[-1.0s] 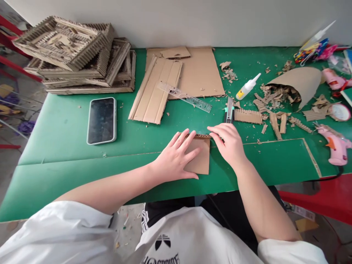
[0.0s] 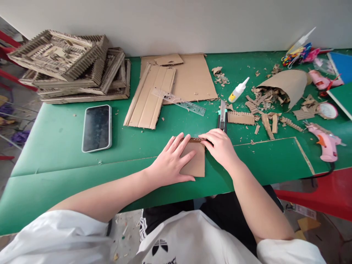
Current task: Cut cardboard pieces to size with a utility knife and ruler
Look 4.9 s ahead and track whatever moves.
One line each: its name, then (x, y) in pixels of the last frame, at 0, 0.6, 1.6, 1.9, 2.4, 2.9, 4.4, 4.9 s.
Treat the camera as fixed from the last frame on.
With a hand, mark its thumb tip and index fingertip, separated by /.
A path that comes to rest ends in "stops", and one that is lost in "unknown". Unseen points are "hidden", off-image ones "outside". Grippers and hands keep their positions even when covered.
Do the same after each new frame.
small square cardboard piece: (191, 158) (191, 158) (191, 158) (191, 158) (191, 158) (191, 158) (191, 158) (191, 144)
narrow cardboard strip: (195, 139) (195, 139) (195, 139) (195, 139) (195, 139) (195, 139) (195, 139) (195, 129)
left hand: (194, 181)/(196, 152) (194, 180)/(196, 151) (194, 181)/(196, 151) (194, 180)/(196, 151) (194, 180)/(196, 152) (194, 181)/(196, 151) (194, 181)/(196, 152) (193, 163)/(192, 139)
right hand: (202, 140)/(198, 138) (202, 140)/(198, 138) (202, 140)/(198, 139) (201, 140)/(198, 139) (201, 141)/(199, 139) (201, 140)/(198, 139) (200, 140)/(198, 139) (208, 135)/(204, 132)

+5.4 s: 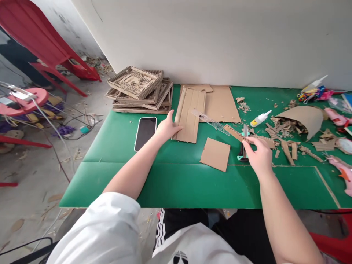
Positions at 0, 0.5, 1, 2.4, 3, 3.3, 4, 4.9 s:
small square cardboard piece: (216, 155) (216, 155) (216, 155) (219, 154) (241, 153) stops
narrow cardboard strip: (234, 133) (236, 126) stops
long creased cardboard sheet: (189, 114) (176, 81) (216, 90) (179, 126) (185, 149) (184, 151) (191, 155) (194, 154)
black and teal utility knife: (244, 144) (244, 144) (244, 144) (244, 144) (249, 144) (256, 152) (221, 172) (211, 169)
left hand: (182, 128)/(174, 113) (165, 109)/(160, 102) (197, 125)/(186, 123) (184, 145)/(178, 141) (190, 163)/(182, 156) (189, 165)/(170, 150) (204, 180)/(201, 170) (195, 169)/(192, 160)
right hand: (244, 141)/(243, 139) (244, 132)/(244, 129) (210, 132)/(210, 122) (217, 167)/(213, 155) (244, 147)/(250, 135) (245, 161)/(248, 150) (225, 177)/(215, 158) (221, 179)/(206, 162)

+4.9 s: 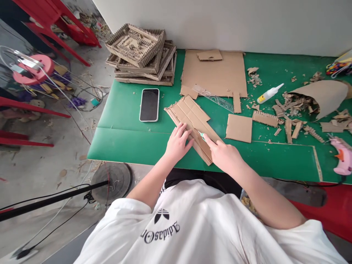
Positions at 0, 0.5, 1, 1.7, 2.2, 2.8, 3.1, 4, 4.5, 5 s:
black and teal utility knife: (206, 139) (209, 142) (214, 148) (226, 162) (234, 172) (197, 139) (196, 140) (206, 152) (212, 161) (211, 158)
left hand: (193, 139)/(192, 132) (195, 140)/(191, 132) (195, 140)/(191, 132) (195, 140)/(191, 132) (194, 140)/(191, 132) (194, 142)/(185, 123) (194, 142)/(185, 124) (193, 143)/(188, 127) stops
right hand: (215, 149)/(204, 134) (217, 153)/(208, 137) (224, 159)/(213, 144) (238, 176)/(225, 160) (250, 189)/(235, 170) (203, 149)/(196, 134) (204, 151)/(197, 136) (218, 167)/(206, 149) (226, 175)/(213, 159) (222, 171)/(211, 155)

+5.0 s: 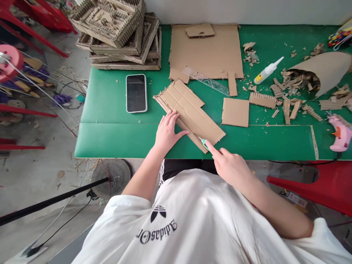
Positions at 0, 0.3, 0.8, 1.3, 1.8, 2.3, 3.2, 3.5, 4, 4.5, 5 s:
black and teal utility knife: (206, 145) (207, 146) (214, 154) (219, 159) (221, 161) (209, 129) (200, 127) (202, 129) (209, 136) (219, 146) (230, 157)
right hand: (218, 158)/(207, 142) (220, 159)/(206, 142) (232, 169)/(215, 152) (238, 175)/(220, 157) (240, 177)/(223, 160) (218, 139)/(209, 123) (207, 136)/(199, 120) (210, 138)/(201, 121) (220, 146)/(209, 130) (232, 158)/(220, 140) (244, 171)/(230, 153)

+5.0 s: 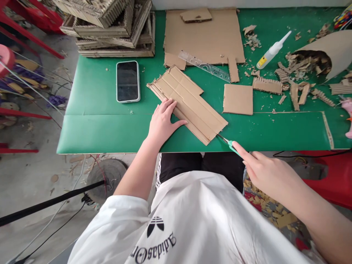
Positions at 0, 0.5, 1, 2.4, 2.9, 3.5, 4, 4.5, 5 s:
black and teal utility knife: (234, 148) (218, 128) (190, 118) (227, 155) (211, 122) (193, 107) (200, 114) (203, 111) (199, 112)
left hand: (186, 122)/(178, 102) (186, 122)/(176, 100) (185, 121)/(174, 96) (185, 122)/(175, 100) stops
right hand: (252, 163)/(234, 143) (229, 142)/(217, 120) (199, 128)/(189, 110) (244, 170)/(228, 152) (220, 130)/(209, 113) (202, 114)/(191, 99) (208, 122)/(197, 106) (211, 120)/(200, 103) (208, 120)/(197, 105)

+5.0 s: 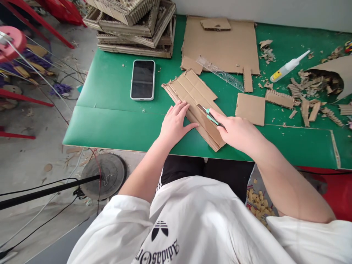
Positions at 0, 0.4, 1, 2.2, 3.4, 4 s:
black and teal utility knife: (212, 118) (212, 119) (212, 119) (221, 130) (211, 125) (198, 116)
left hand: (197, 125)/(191, 105) (197, 125)/(191, 105) (197, 125)/(190, 105) (196, 125)/(191, 106) (196, 125)/(188, 99) (196, 125)/(188, 99)
right hand: (221, 127)/(211, 110) (221, 127)/(211, 110) (221, 128)/(211, 110) (232, 139)/(220, 122) (220, 135)/(210, 117) (207, 129)/(199, 112)

